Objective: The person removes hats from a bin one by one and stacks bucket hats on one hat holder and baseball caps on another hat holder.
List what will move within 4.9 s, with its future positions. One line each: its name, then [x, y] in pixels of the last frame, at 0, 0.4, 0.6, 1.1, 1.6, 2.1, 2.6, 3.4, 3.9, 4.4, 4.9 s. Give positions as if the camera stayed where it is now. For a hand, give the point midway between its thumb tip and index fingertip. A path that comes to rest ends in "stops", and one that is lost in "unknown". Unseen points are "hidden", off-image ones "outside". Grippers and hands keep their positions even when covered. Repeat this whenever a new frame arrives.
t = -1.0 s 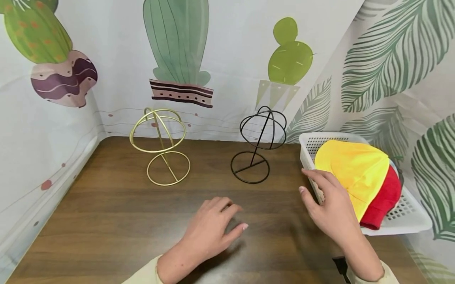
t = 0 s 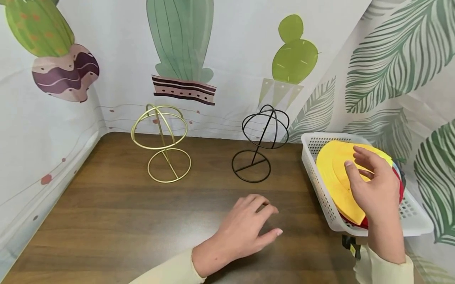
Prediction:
yellow bucket hat: [347, 177] [347, 177] [347, 177] [347, 177] [352, 176] [349, 175] [347, 174] [347, 169] [349, 163] [349, 156] [351, 153]
left hand: [273, 220] [295, 225] [304, 229] [319, 231] [329, 233] [337, 232] [337, 228] [339, 223] stops
right hand: [345, 153] [357, 147] [364, 148] [379, 145] [378, 153] [370, 155] [368, 154] [364, 147] [369, 141] [374, 139] [383, 138]

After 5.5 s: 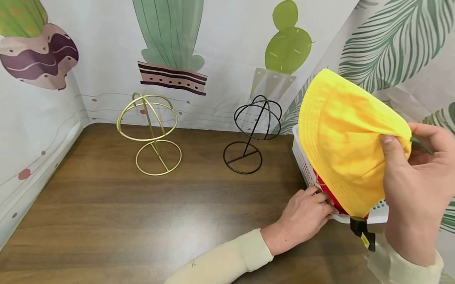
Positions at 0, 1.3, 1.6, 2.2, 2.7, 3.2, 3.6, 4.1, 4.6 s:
yellow bucket hat: [348, 140] [325, 143] [315, 144] [295, 144] [289, 142] [280, 137] [274, 135] [266, 116] [290, 129]
left hand: [328, 213] [287, 219] [248, 205] [245, 150] [248, 155] [242, 154] [240, 153] [243, 152] [258, 164]
right hand: [385, 130] [368, 145] [360, 149] [342, 154] [335, 148] [321, 136] [306, 134] [268, 166] [253, 167]

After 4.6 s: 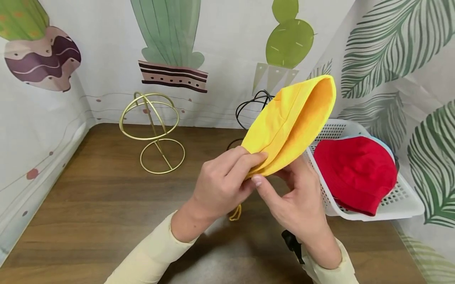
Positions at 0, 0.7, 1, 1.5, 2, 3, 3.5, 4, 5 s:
yellow bucket hat: [290, 125] [303, 127] [300, 127] [298, 124] [292, 113] [275, 116] [272, 115] [267, 113] [272, 105]
left hand: [258, 161] [263, 165] [258, 162] [250, 156] [226, 141] [195, 118] [190, 118] [191, 117] [198, 109]
right hand: [252, 164] [265, 158] [263, 157] [268, 156] [286, 149] [328, 132] [322, 131] [319, 131] [317, 123]

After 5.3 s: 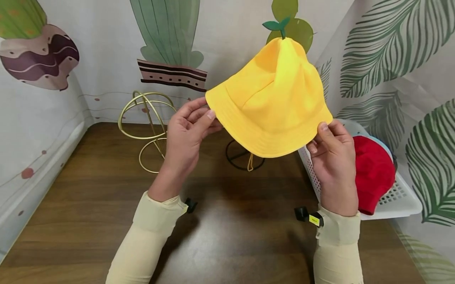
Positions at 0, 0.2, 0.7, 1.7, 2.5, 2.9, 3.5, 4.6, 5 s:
yellow bucket hat: [273, 101] [270, 102] [265, 103] [265, 108] [260, 117] [258, 121] [256, 126] stops
left hand: [207, 106] [211, 107] [215, 108] [218, 112] [217, 117] [218, 121] [218, 126] stops
right hand: [315, 121] [311, 120] [298, 117] [294, 124] [290, 129] [286, 135] [281, 140] [283, 136] [288, 130]

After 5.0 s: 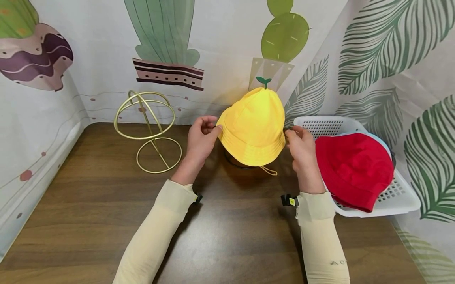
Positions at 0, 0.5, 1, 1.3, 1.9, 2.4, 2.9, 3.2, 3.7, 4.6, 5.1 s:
red bucket hat: [354, 169] [354, 169] [354, 169] [354, 169] [354, 169] [354, 169] [354, 169] [352, 165] [352, 163] [360, 156] [374, 150]
left hand: [214, 123] [225, 122] [255, 143] [273, 160] [297, 179] [313, 186] [320, 195] stops
right hand: [286, 128] [302, 122] [334, 116] [353, 117] [372, 123] [380, 131] [376, 141] [371, 147] [371, 149] [375, 136] [386, 132]

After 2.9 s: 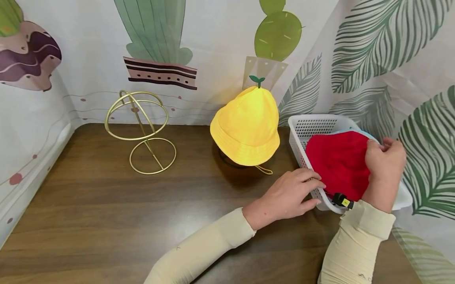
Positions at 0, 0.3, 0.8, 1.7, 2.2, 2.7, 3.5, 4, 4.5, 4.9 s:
red bucket hat: [342, 164] [344, 164] [344, 162] [349, 155] [360, 149] hidden hidden hidden [329, 146] [313, 141]
left hand: [314, 193] [315, 194] [316, 194] [316, 193] [315, 193] [314, 192] [307, 194] [293, 184] [280, 156] [272, 150]
right hand: [369, 139] [364, 145] [364, 147] [368, 134] [378, 130] [388, 128] [390, 125] [400, 127] [377, 123] [361, 120]

